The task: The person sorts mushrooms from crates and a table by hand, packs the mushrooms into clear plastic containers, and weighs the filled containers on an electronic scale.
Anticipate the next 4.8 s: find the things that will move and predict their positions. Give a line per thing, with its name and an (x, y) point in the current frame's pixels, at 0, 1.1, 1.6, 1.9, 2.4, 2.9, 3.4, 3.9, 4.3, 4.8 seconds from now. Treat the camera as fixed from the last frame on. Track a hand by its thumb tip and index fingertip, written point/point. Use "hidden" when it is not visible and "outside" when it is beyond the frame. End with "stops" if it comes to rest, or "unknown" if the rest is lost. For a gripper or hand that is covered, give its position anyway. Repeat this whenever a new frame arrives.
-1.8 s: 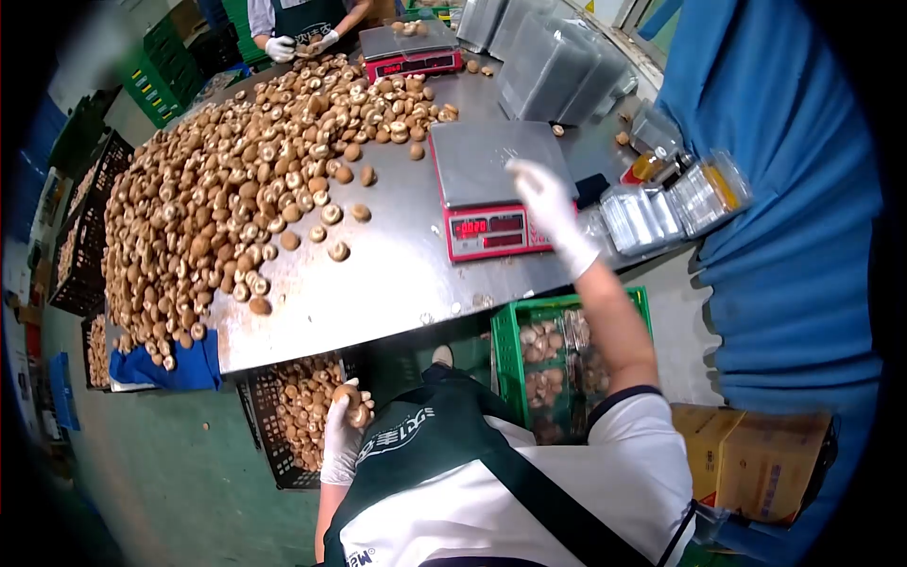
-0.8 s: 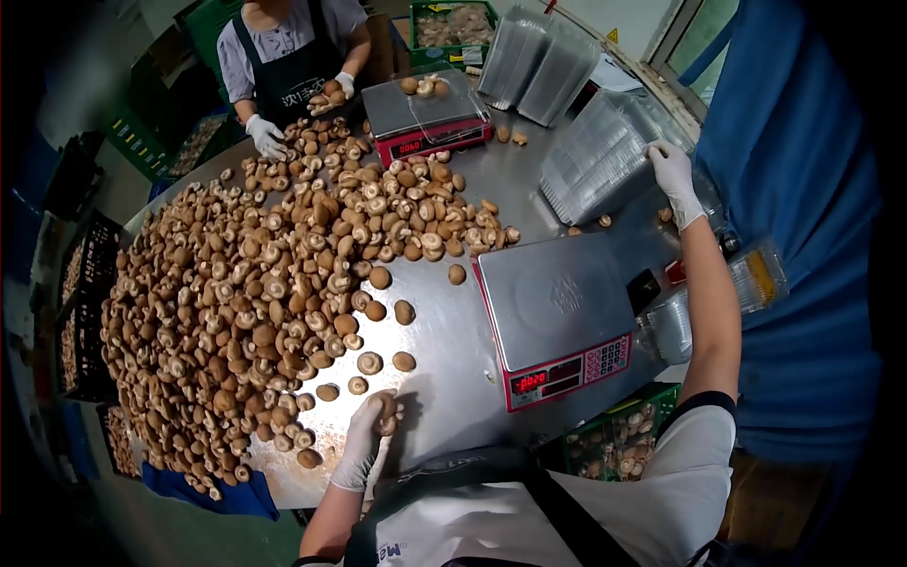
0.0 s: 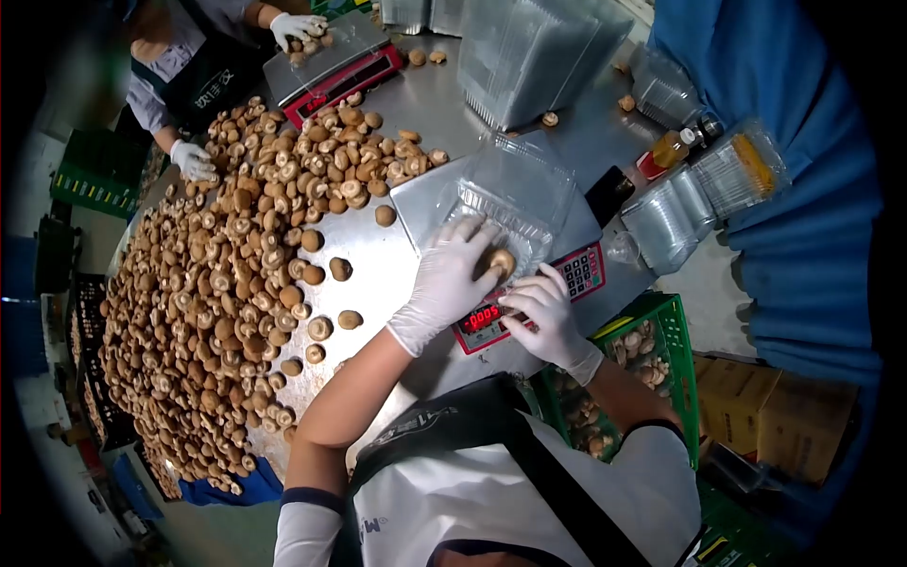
clear plastic clamshell container: (507, 213) (446, 254) stops
small handful of mushrooms: (497, 264) (489, 245) stops
brown shiitake mushroom: (349, 319) (321, 327) (335, 325) (351, 401) (331, 430) hidden hidden hidden hidden hidden
brown shiitake mushroom: (292, 434) (292, 434) (292, 434) (292, 434) (292, 434) (299, 418) (313, 420) stops
pale shiitake mushroom: (344, 370) (344, 370) (344, 370) (344, 370) (344, 370) (309, 324) hidden hidden hidden hidden
small handful of mushrooms: hidden hidden hidden hidden hidden hidden (266, 428) (298, 449) (294, 449) (281, 453)
left hand: (489, 264)/(492, 228) (338, 408)/(305, 399) (332, 404)/(301, 390) (349, 409)/(331, 393) (313, 432)/(309, 430) (300, 420)/(278, 416) (273, 422)/(254, 427) (295, 437)/(275, 443) (294, 439)/(270, 441) (276, 438)/(254, 450)
right hand: (509, 314)/(510, 300) (317, 341)/(305, 321) (315, 323)/(323, 338) (349, 384)/(357, 387) (306, 485)/(302, 484) (312, 338)/(307, 334) (258, 381)/(239, 373) (255, 389)/(246, 384) (263, 396)/(260, 389) (253, 412)/(248, 404)

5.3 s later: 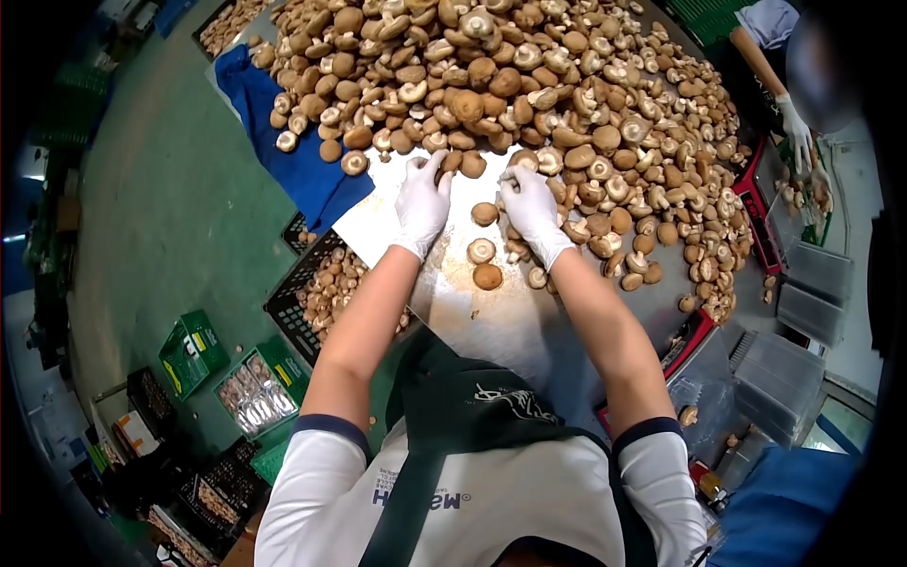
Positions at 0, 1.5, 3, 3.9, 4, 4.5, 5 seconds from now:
small handful of mushrooms: (441, 170) (282, 255) hidden hidden hidden hidden hidden
brown shiitake mushroom: hidden hidden (455, 254) (298, 225) hidden hidden hidden
large handful of mushrooms: hidden hidden hidden hidden hidden (465, 310) (494, 293)
large shiitake mushroom: hidden hidden hidden (511, 240) (511, 240) (511, 239) (562, 249)
left hand: (450, 176)/(444, 156) (273, 260)/(284, 259) (470, 259)/(451, 219) (300, 232)/(277, 237) (303, 240)/(291, 244) (478, 310)/(470, 273) (501, 293)/(498, 257)
right hand: (502, 184)/(504, 180) (468, 350)/(464, 320) (485, 214)/(491, 186) (488, 352)/(483, 325) (521, 340)/(518, 318) (524, 245)/(523, 226) (586, 250)/(573, 239)

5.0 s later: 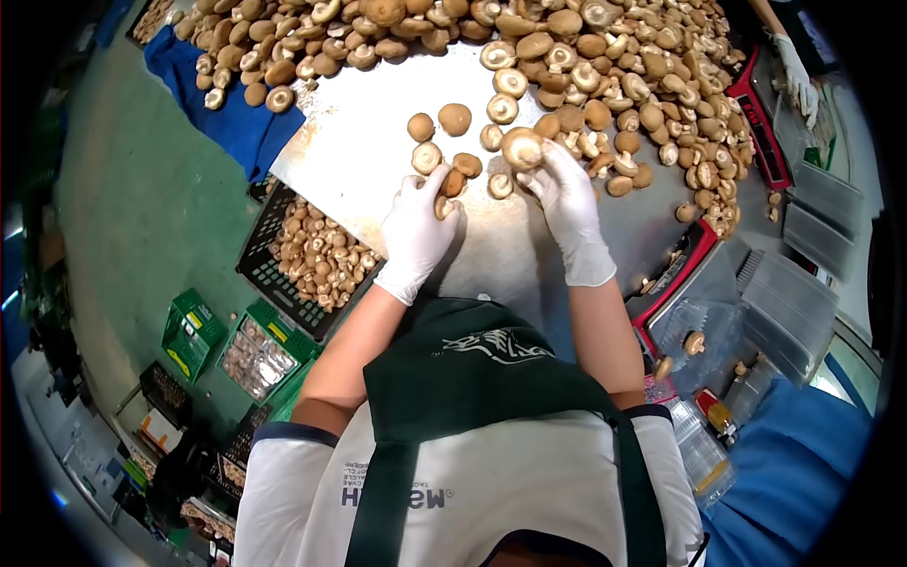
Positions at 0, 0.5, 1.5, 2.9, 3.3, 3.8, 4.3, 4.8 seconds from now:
large handful of mushrooms: (444, 208) (428, 221) (431, 238) (625, 313) (690, 356) (691, 333) stops
large shiitake mushroom: (522, 149) (448, 190) (444, 210) (678, 324) hidden hidden hidden hidden
left hand: (456, 208)/(446, 167) (451, 225)/(429, 186) (447, 243)/(437, 198) (680, 338)/(683, 311) (704, 363)/(732, 350) (561, 267)/(569, 237) (208, 191)/(224, 190) (438, 158)/(406, 119)
right hand: (551, 146)/(535, 135) (455, 201)/(458, 184) (457, 216)/(458, 197) (719, 344)/(712, 313) (731, 372)/(737, 357) (597, 314)/(629, 267) (543, 301)/(547, 264) (613, 185)/(628, 158)

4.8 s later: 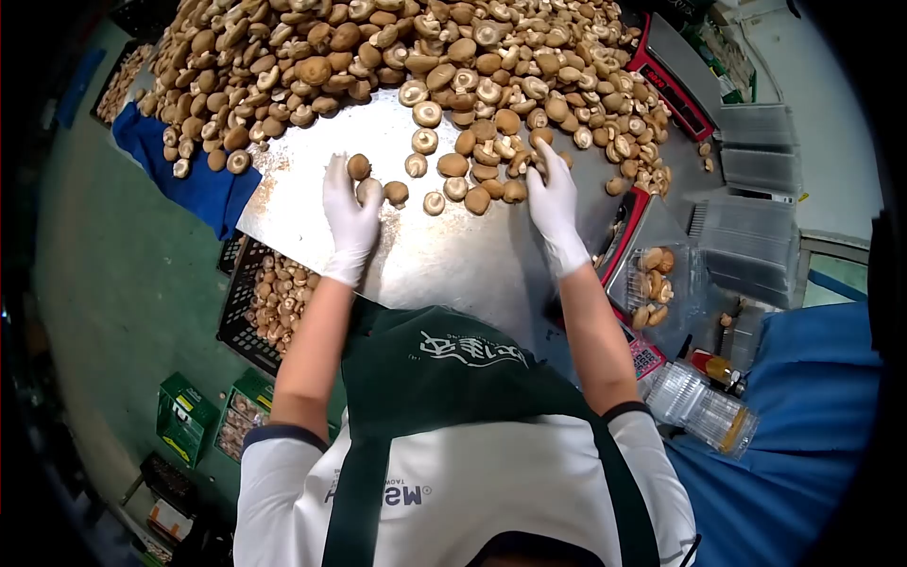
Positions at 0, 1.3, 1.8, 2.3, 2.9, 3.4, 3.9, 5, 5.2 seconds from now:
small handful of mushrooms: (371, 181) (351, 291) (201, 261) hidden hidden hidden hidden hidden hidden
large handful of mushrooms: hidden hidden hidden hidden (402, 205) (426, 230) (455, 167) (411, 238) (395, 223)
pale shiitake mushroom: hidden hidden hidden hidden (550, 200) (506, 248) (522, 208) hidden hidden
left hand: (375, 186)/(344, 159) (323, 299)/(330, 287) (184, 266)/(199, 250) (317, 225)/(296, 206) (391, 198)/(401, 195) (437, 238)/(428, 217) (448, 177)/(459, 157) (384, 202)/(429, 206) (361, 191)/(405, 189)
right hand: (529, 172)/(537, 146) (360, 312)/(340, 270) (406, 289)/(392, 271) (414, 185)/(404, 163) (548, 205)/(552, 189) (503, 258)/(511, 231) (518, 207)/(530, 184) (447, 158)/(445, 143) (459, 166)/(460, 154)

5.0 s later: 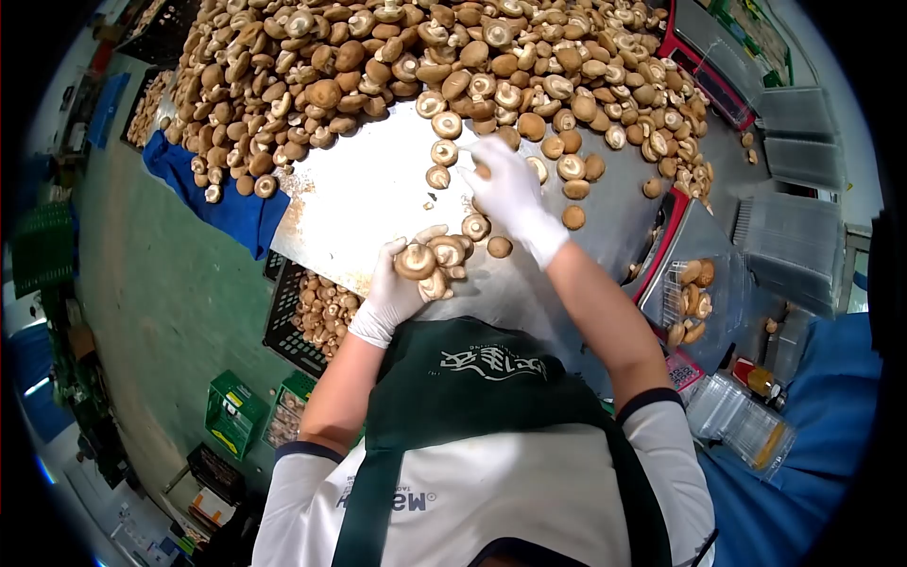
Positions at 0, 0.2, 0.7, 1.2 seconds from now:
large handful of mushrooms: (431, 262) (415, 247) (417, 224) (398, 226)
left hand: (401, 228)/(449, 228) (379, 217)/(424, 211) (439, 238)/(424, 209) (421, 239)/(404, 207)
right hand: (463, 176)/(461, 160) (482, 179)/(482, 166) (462, 121)/(471, 100) (463, 150)/(463, 129)

